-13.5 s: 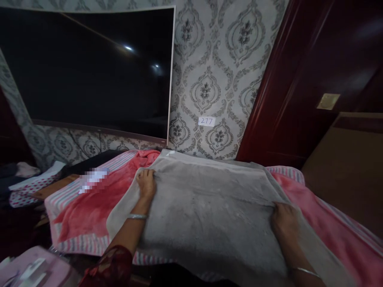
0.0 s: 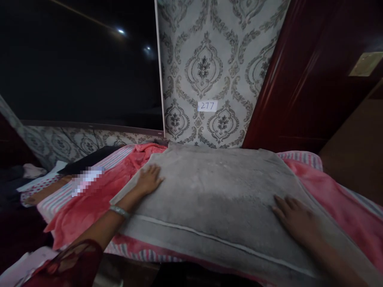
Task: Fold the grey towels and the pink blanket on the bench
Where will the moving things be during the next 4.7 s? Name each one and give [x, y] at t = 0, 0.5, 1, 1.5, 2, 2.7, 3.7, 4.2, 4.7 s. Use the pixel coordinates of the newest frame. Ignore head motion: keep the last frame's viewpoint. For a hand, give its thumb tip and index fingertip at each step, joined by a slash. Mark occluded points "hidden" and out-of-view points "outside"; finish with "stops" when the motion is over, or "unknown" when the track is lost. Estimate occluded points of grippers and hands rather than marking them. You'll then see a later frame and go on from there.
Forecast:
grey towel: [217, 199] [208, 196] [205, 197] [204, 193] [210, 186] [216, 189] [208, 188] [208, 186] [204, 187]
left hand: [165, 178]/[163, 169] [172, 165]/[171, 159] [165, 160]/[162, 155] [163, 158]/[162, 156] [182, 177]/[180, 168] [145, 186]/[142, 178] [170, 214]/[178, 205] [166, 214]/[175, 209] [166, 213]/[177, 206]

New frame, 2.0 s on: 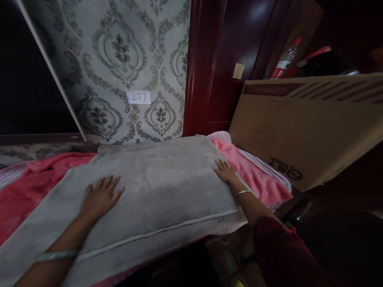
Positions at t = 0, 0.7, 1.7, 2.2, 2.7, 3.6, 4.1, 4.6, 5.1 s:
grey towel: [157, 185] [161, 187] [151, 189] [151, 188] [147, 190] [156, 190] [164, 189] [165, 190] [168, 193]
left hand: [121, 189]/[118, 178] [54, 226]/[49, 216] [107, 242]/[119, 224] [99, 246]/[116, 231] [99, 245]/[116, 226] [140, 224]/[142, 203] [126, 252]/[132, 232] [62, 268]/[83, 245] [35, 271]/[59, 240]
right hand: [215, 167]/[216, 161] [220, 185]/[220, 176] [214, 211]/[203, 203] [217, 214]/[206, 206] [240, 210]/[225, 196] [181, 210]/[175, 194] [173, 220]/[166, 205] [173, 219]/[167, 205] [118, 251]/[110, 242]

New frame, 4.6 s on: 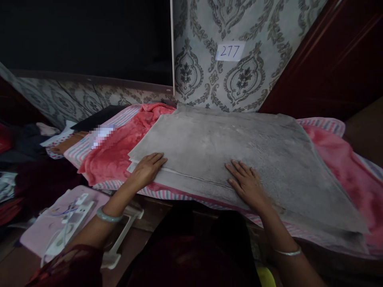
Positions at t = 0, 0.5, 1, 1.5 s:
left hand: [159, 166]/[167, 161] [147, 161]/[156, 152] [137, 159]/[148, 151] [135, 162]/[146, 155]
right hand: [229, 178]/[225, 165] [189, 174]/[183, 167] [174, 169]/[171, 164] [176, 171]/[168, 166]

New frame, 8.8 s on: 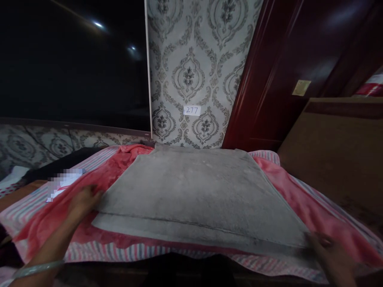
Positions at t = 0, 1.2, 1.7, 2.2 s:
left hand: [103, 188]/[102, 189] [188, 170]/[186, 164] [149, 163]/[146, 159] [167, 167]/[165, 160]
right hand: [307, 229]/[308, 231] [201, 172]/[201, 166] unknown

